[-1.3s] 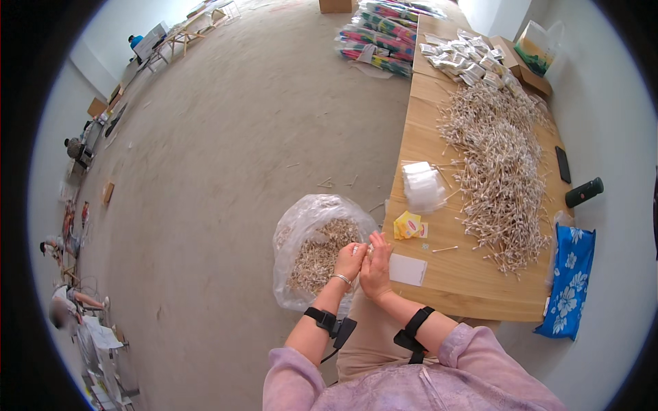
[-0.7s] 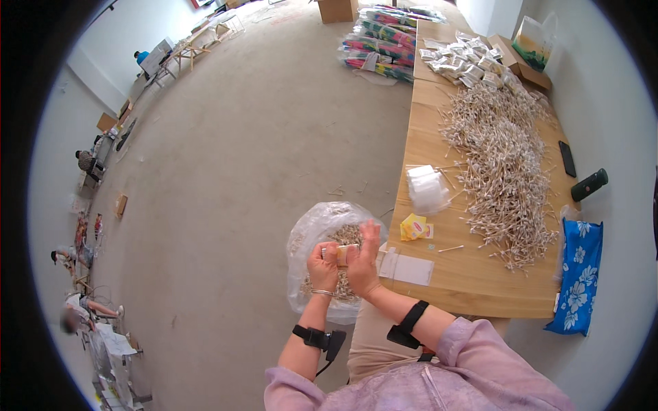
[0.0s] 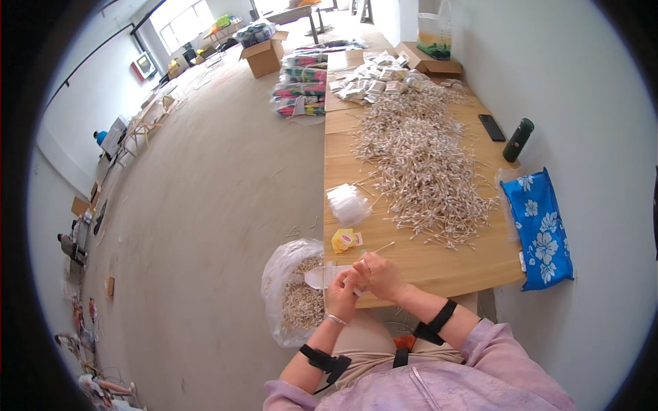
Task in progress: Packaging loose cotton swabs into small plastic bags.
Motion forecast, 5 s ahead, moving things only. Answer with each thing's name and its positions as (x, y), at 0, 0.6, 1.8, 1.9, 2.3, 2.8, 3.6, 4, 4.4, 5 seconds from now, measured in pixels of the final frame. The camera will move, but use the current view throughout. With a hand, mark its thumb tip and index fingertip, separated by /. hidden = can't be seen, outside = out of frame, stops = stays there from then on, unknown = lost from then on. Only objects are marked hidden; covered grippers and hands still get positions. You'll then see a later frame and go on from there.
small clear plastic bag of cotton swabs: (358, 282) hidden (374, 286) (375, 287) (378, 286) (379, 282) (392, 281) stops
left hand: (352, 274)/(356, 273) (393, 304)/(393, 288) (387, 293)/(391, 286) (387, 296)/(391, 288) (390, 297)/(395, 286) (391, 288)/(391, 279) (387, 279)/(386, 278) (388, 279)/(385, 272) (385, 281)/(385, 277) (388, 283)/(385, 272)
right hand: (356, 265)/(363, 264) (372, 299)/(366, 277) (388, 286)/(391, 283) (388, 286)/(391, 283) (389, 280)/(392, 273) (389, 279)/(386, 276) (395, 276)/(396, 278) (398, 278)/(396, 275) stops

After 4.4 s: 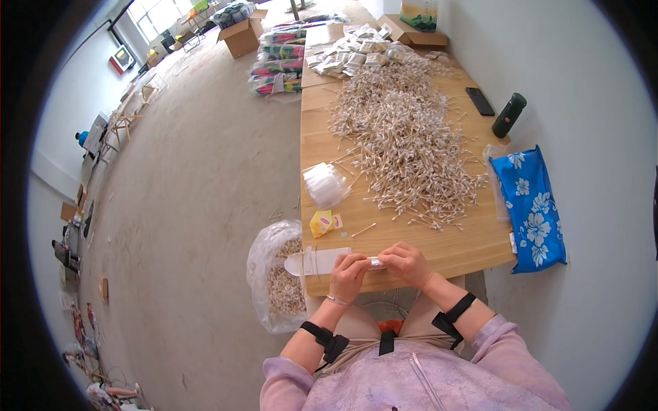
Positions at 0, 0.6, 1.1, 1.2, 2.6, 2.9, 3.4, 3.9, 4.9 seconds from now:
right hand: (386, 265)/(383, 259) (381, 263)/(380, 255) (376, 259)/(377, 256) (375, 259)/(376, 256) (378, 258)/(376, 254) (379, 257)/(377, 256) (373, 259)/(376, 258) (379, 259)/(379, 257) (382, 239)/(380, 245)

